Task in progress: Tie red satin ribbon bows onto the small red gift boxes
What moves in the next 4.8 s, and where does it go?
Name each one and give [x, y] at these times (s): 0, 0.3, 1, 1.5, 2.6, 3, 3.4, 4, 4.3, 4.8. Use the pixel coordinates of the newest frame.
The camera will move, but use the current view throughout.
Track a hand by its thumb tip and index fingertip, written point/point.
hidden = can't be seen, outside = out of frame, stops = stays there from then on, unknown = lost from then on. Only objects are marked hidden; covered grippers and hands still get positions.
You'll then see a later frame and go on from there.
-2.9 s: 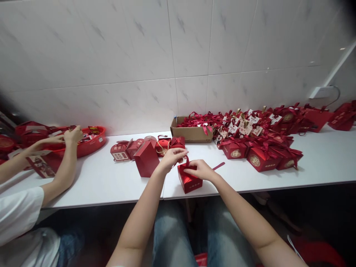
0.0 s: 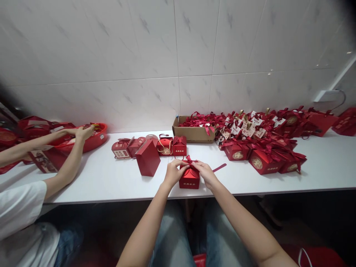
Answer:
small red gift box with satin bow: [189, 177] [189, 177] [189, 177] [189, 177] [189, 178] [188, 178] [181, 180] [180, 182] [182, 182] [187, 180]
left hand: [189, 166]/[189, 166] [188, 166]/[189, 166] [188, 165]/[189, 165] [185, 166]/[189, 165] [187, 164]/[187, 166] [181, 165]/[181, 163] [171, 168]/[173, 164] [172, 166]/[172, 165] [177, 166]/[176, 165] [185, 161]/[183, 158]
right hand: [193, 162]/[189, 164] [195, 163]/[191, 153] [190, 157]/[186, 154] [190, 162]/[187, 157] [194, 165]/[191, 161] [188, 164]/[188, 161] [179, 164]/[180, 162] [178, 170]/[178, 166] [183, 168]/[184, 166] [193, 164]/[194, 165]

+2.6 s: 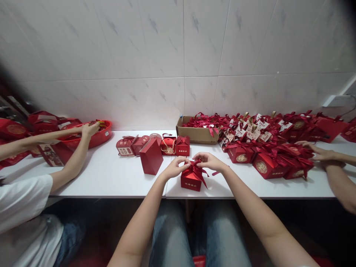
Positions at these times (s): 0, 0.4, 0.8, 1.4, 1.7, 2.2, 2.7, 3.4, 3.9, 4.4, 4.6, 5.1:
small red gift box with satin bow: [191, 178] [190, 179] [182, 180] [181, 182] [183, 181] [189, 179] stops
left hand: [190, 164]/[190, 166] [184, 165]/[185, 163] [174, 167]/[176, 163] [175, 166]/[176, 165] [181, 166]/[179, 165] [189, 161]/[187, 158] [189, 163]/[186, 159] [188, 166]/[181, 160] [188, 169]/[182, 164] [191, 169]/[189, 172] [191, 170]/[189, 173] [188, 163]/[189, 161]
right hand: [197, 166]/[194, 161] [192, 164]/[191, 161] [182, 163]/[183, 161] [182, 170]/[181, 166] [186, 168]/[187, 166] [196, 164]/[197, 165] [188, 164]/[199, 165] [191, 163]/[202, 166] [191, 165]/[201, 168] [192, 164]/[202, 168] [193, 163]/[203, 168] [206, 155]/[204, 154]

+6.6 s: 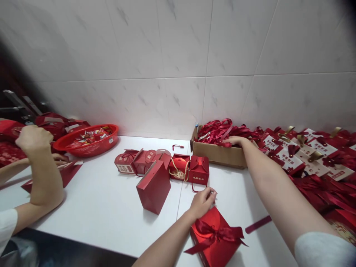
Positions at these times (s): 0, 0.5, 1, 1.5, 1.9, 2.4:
small red gift box with satin bow: [216, 237] [216, 237] [216, 237] [216, 237] [216, 237] [218, 245]
right hand: [222, 139]/[225, 138] [228, 129]/[233, 131] [234, 129]/[236, 129] [225, 130]/[223, 128] [251, 205]/[234, 176] outside/[224, 222]

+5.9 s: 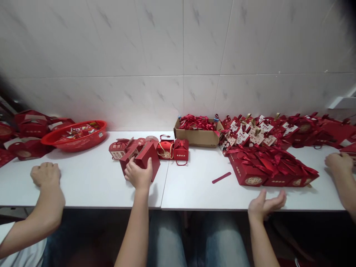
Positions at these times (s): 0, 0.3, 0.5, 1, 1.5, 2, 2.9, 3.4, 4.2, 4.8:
tall red wedge-shaped gift box: [148, 160] [158, 167] [174, 173] [175, 173] [174, 173] [175, 173] [175, 178] [188, 181] [192, 188] [193, 189]
white printed decorative card: hidden hidden hidden [201, 120] [201, 134] [197, 171] [210, 175] [214, 169] [198, 170] [198, 184]
left hand: [148, 158]/[134, 157] [153, 163]/[152, 163] [166, 167]/[166, 165] [166, 168]/[166, 165] [166, 167]/[165, 164] [166, 167]/[165, 164] [167, 171]/[167, 167] [180, 172]/[181, 170] [185, 175]/[184, 169] [180, 176]/[185, 173]

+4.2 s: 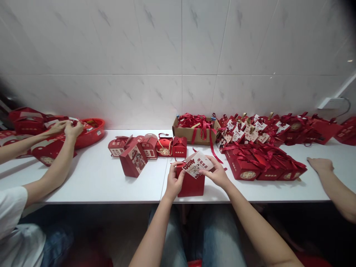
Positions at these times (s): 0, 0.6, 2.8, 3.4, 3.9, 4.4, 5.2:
tall red wedge-shaped gift box: [191, 182] [191, 183] hidden [200, 179] [191, 212] [202, 198] [201, 204]
white printed decorative card: [196, 165] [196, 178] hidden [200, 173] [189, 210] [197, 210] [195, 217]
gold handle strap: hidden hidden [193, 110] [174, 149] [179, 181] [179, 233] [167, 245]
left hand: [184, 170]/[183, 164] [180, 170]/[184, 168] [194, 115]/[193, 117] [176, 142]/[174, 144] [179, 180]/[181, 174] [186, 203]/[191, 199] [186, 209]/[188, 205]
right hand: [200, 171]/[202, 157] [200, 180]/[193, 170] unknown

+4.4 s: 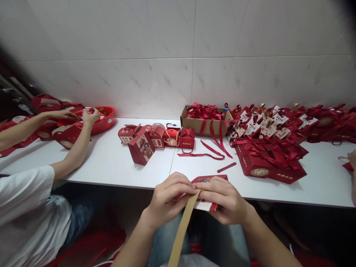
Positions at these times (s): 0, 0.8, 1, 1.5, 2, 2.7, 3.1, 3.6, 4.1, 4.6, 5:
tall red wedge-shaped gift box: [209, 193] [207, 200] [204, 203] [201, 202] [202, 196] [202, 196] [203, 195] [203, 198] [202, 201] [201, 195] [200, 194]
white printed decorative card: [202, 205] [200, 211] [199, 209] [198, 197] [202, 189] [202, 190] [201, 191] [201, 193] [201, 195] [199, 191] [197, 191]
gold handle strap: [183, 226] [171, 237] [166, 224] [148, 200] [180, 200] [179, 199] [165, 206] [168, 209] [163, 211] [164, 214] [157, 214]
left hand: [192, 197]/[198, 194] [191, 203]/[194, 200] [193, 201]/[195, 197] [182, 183]/[184, 183] [194, 189]/[199, 190] [194, 191]/[199, 190] [190, 188]/[195, 188] [190, 188]/[193, 189] [189, 188]/[191, 189] [189, 191]/[192, 191] [187, 192]/[189, 192]
right hand: [207, 204]/[196, 196] [207, 209]/[193, 203] [203, 210]/[193, 206] [202, 194]/[200, 188] [204, 186]/[203, 184] [204, 190]/[202, 186] [203, 191]/[201, 187] [202, 191]/[200, 187] [202, 190]/[201, 189] [200, 192]/[198, 188] [198, 194]/[196, 190]

